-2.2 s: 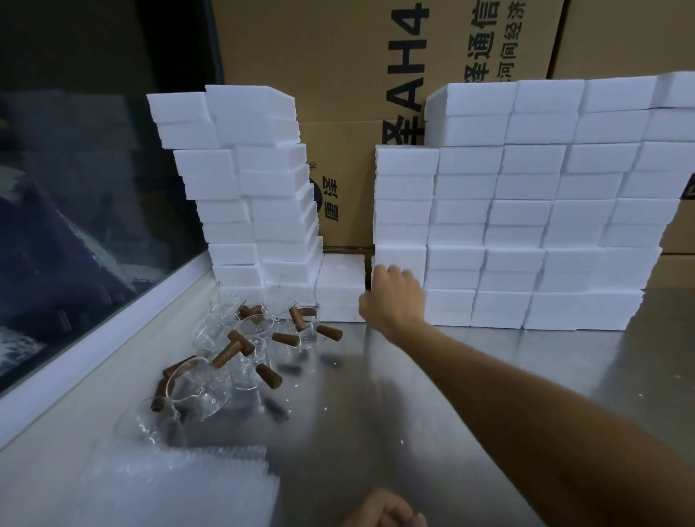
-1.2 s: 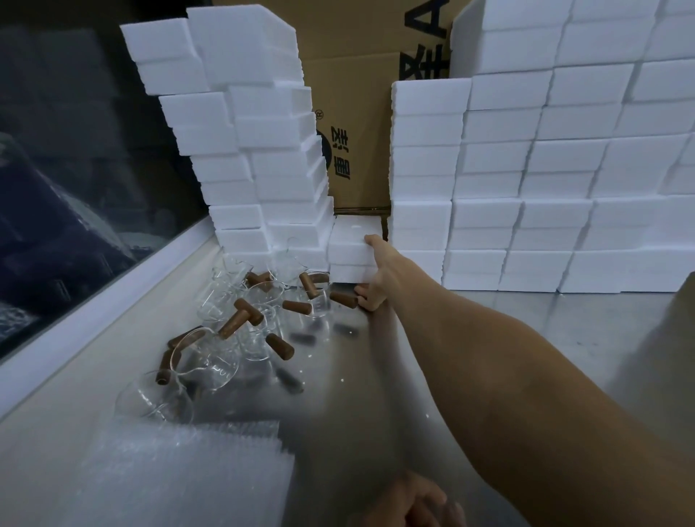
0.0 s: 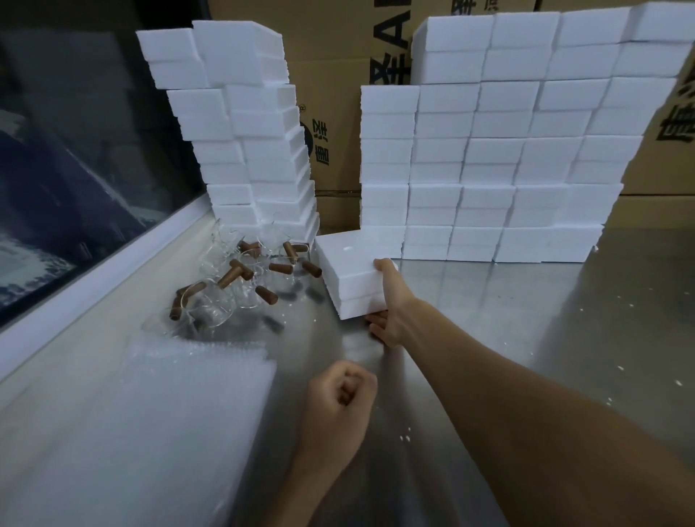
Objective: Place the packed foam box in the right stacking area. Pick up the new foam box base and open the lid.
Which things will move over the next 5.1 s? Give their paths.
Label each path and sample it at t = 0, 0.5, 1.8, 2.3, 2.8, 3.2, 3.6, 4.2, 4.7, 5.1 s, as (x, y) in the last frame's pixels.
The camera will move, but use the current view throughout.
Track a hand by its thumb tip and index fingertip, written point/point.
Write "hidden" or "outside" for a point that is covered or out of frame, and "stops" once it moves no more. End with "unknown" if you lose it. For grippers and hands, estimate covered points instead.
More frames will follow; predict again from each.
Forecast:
white foam box lid: (352, 261) (377, 336) (389, 380) (399, 372) (399, 354) (388, 355) (384, 368) (376, 361) (347, 358) (370, 365)
white foam box base: (357, 304) (369, 375) (388, 427) (384, 432) stops
left hand: (368, 376)/(370, 390) (322, 358)/(283, 339) (318, 378)/(316, 395) (330, 369)/(329, 391) (328, 360)/(333, 362) (324, 365)/(332, 366) (329, 370)/(328, 390) (323, 362)/(319, 348) (338, 370)/(334, 360) (333, 366)/(325, 361)
right hand: (370, 262)/(367, 297) (437, 321)/(417, 342) (469, 390)/(442, 376) (484, 384)/(465, 376) (475, 371)/(460, 350) (458, 374)/(443, 350) (445, 378)/(433, 395) (430, 372)/(439, 388) (370, 340)/(375, 321) (230, 314)/(212, 276)

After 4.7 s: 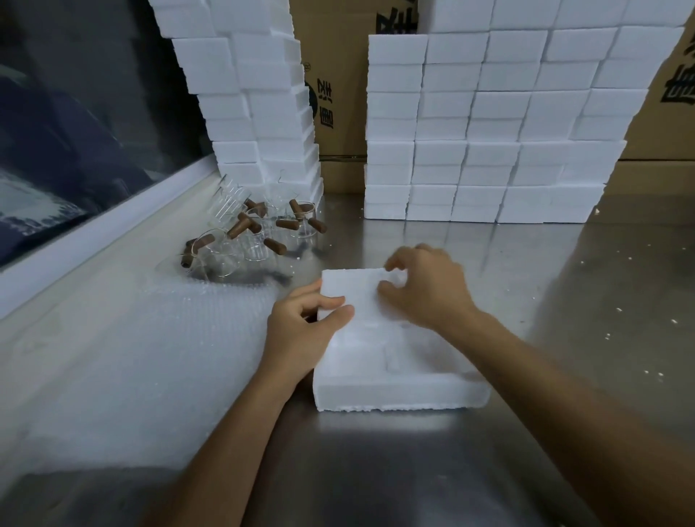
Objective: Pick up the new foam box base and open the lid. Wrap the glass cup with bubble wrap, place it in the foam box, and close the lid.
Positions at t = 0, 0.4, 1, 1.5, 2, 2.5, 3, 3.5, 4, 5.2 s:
white foam box lid: (361, 293) (385, 304) stops
glass cup with wooden handle: (220, 250) (220, 250) (219, 254) (371, 214) (426, 305) (413, 328) (440, 308) (446, 303) (452, 297) (429, 289)
bubble wrap bag: (163, 372) (163, 372) (163, 372) (163, 372) (163, 372) (163, 372) (151, 379) (162, 366) (352, 291) (374, 288)
left hand: (350, 308)/(347, 299) (346, 303)/(338, 297) (322, 310)/(324, 320) (317, 283)/(329, 290) (408, 337)/(405, 268) (411, 349)/(404, 277) (245, 298)/(220, 287) (226, 317)/(225, 297) (351, 329)/(346, 343) (324, 314)/(330, 270)
right hand: (381, 281)/(385, 266) (243, 258)/(224, 222) (232, 255)/(236, 251) (375, 227)/(379, 230) (448, 313)/(446, 319) (402, 372)/(410, 290) (432, 339)/(439, 277) (433, 337)/(449, 275) (437, 330)/(460, 269) (461, 283)/(455, 303)

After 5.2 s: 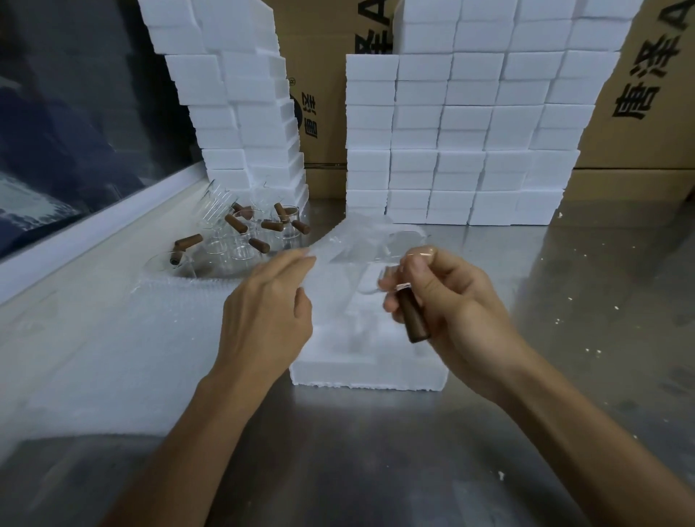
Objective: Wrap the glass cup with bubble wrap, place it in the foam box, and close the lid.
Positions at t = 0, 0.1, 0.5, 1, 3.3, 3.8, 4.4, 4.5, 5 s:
glass cup with wooden handle: (380, 266) (343, 275) (346, 271) hidden (310, 302) (277, 287) (326, 276) (327, 278) (325, 289)
bubble wrap bag: (345, 277) (345, 271) (341, 252) (365, 253) (364, 303) (305, 233) (341, 219) (338, 220) (327, 243)
left hand: (299, 299)/(304, 259) (301, 306)/(304, 267) (313, 292)/(308, 222) (358, 317)/(378, 244) (323, 259)/(314, 249) (267, 239)/(275, 231) (332, 271)/(322, 252) (330, 268)/(329, 252) (330, 263)/(333, 242)
right hand: (404, 260)/(401, 277) (379, 266)/(374, 286) (358, 261)/(347, 263) (361, 263)/(348, 254) (390, 318)/(371, 308) (394, 226)/(405, 226) (372, 237)/(367, 249) (374, 235)/(369, 249) (356, 251)/(365, 221)

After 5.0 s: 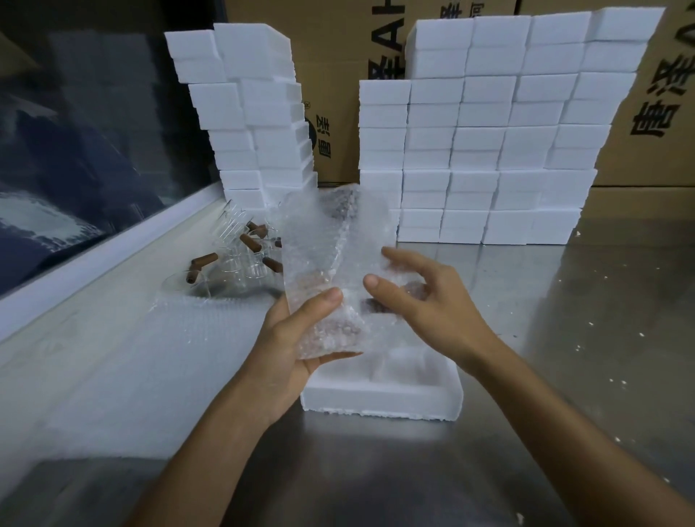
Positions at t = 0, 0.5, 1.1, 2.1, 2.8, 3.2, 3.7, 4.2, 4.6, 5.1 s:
glass cup with wooden handle: (337, 315) (338, 312) (344, 315) (355, 318) (345, 298) (340, 299) (336, 321) (329, 316) (331, 318) (351, 309)
bubble wrap bag: (339, 269) (335, 289) (348, 310) (362, 316) (353, 291) (348, 296) (337, 319) (334, 316) (333, 316) (358, 309)
left hand: (342, 291)/(346, 267) (334, 296)/(343, 261) (305, 282)/(305, 264) (375, 325)/(368, 328) (359, 291)/(333, 264) (350, 305)/(329, 263) (380, 337)/(340, 290) (350, 301)/(324, 294) (306, 276)/(337, 287) (331, 304)/(352, 284)
right hand: (368, 278)/(378, 245) (364, 282)/(380, 330) (367, 288)/(420, 319) (368, 282)/(395, 326) (373, 261)/(380, 299) (373, 278)/(358, 281) (342, 300)/(331, 312) (313, 336)/(320, 295) (317, 359)/(320, 315) (356, 321)/(334, 298)

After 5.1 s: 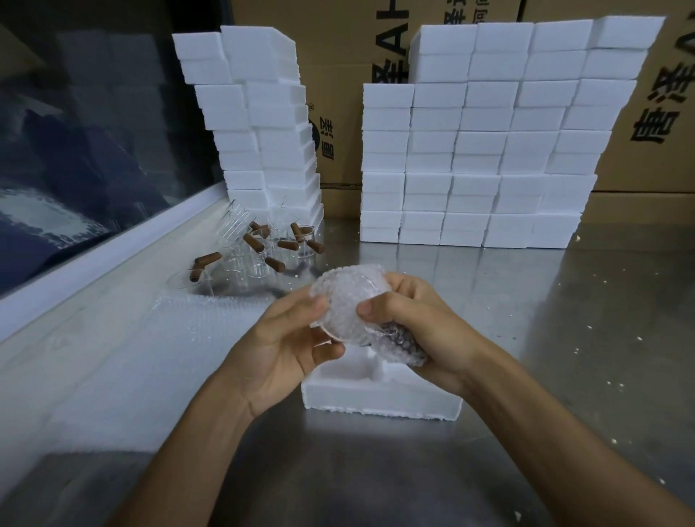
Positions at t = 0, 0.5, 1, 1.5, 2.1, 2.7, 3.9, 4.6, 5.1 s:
white foam box lid: (364, 303) (364, 303) (364, 303) (364, 303) (364, 303) (364, 303) (364, 303) (367, 303) (369, 278)
glass cup with wooden handle: (354, 309) (363, 323) (357, 304) (366, 299) (354, 312) (353, 344) (364, 345) (360, 341) (360, 341)
bubble wrap bag: (361, 309) (367, 321) (363, 304) (371, 297) (360, 310) (361, 344) (371, 345) (365, 341) (365, 341)
left hand: (335, 303)/(355, 284) (343, 341)/(360, 291) (356, 344)/(337, 281) (361, 332)/(345, 273) (360, 337)/(329, 288) (354, 370)/(353, 315) (377, 355)/(358, 303) (333, 310)/(326, 289) (312, 286)/(311, 270)
right hand: (359, 321)/(338, 298) (363, 349)/(341, 310) (362, 346)/(363, 275) (360, 326)/(366, 269) (357, 326)/(361, 266) (397, 345)/(389, 334) (411, 351)/(409, 342) (404, 316)/(416, 315) (421, 265)/(429, 262)

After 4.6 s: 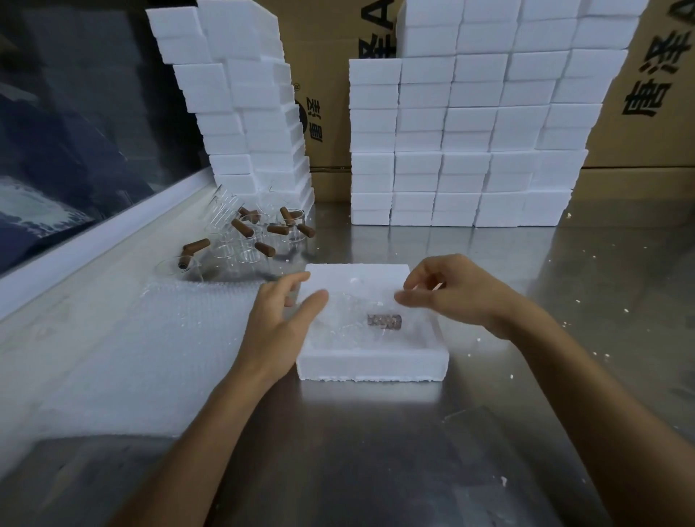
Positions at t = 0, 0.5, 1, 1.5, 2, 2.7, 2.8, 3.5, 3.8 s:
white foam box lid: (356, 283) (357, 257) (370, 291) (376, 307) (369, 309) stops
white foam box base: (372, 351) (372, 351) (372, 351) (372, 351) (372, 351) (360, 371) (363, 371) (364, 369) (361, 366)
left hand: (321, 290)/(315, 270) (299, 266)/(299, 250) (301, 273)/(293, 263) (319, 291)/(305, 282) (321, 298)/(319, 283) (338, 355)/(315, 286) (338, 356)/(315, 285) (335, 359)/(318, 281) (339, 352)/(320, 270)
right hand: (393, 294)/(405, 293) (409, 243)/(418, 240) (412, 238)/(420, 268) (409, 262)/(425, 289) (423, 261)/(421, 282) (396, 358)/(405, 274) (399, 363)/(406, 278) (413, 364)/(411, 289) (409, 364)/(412, 288)

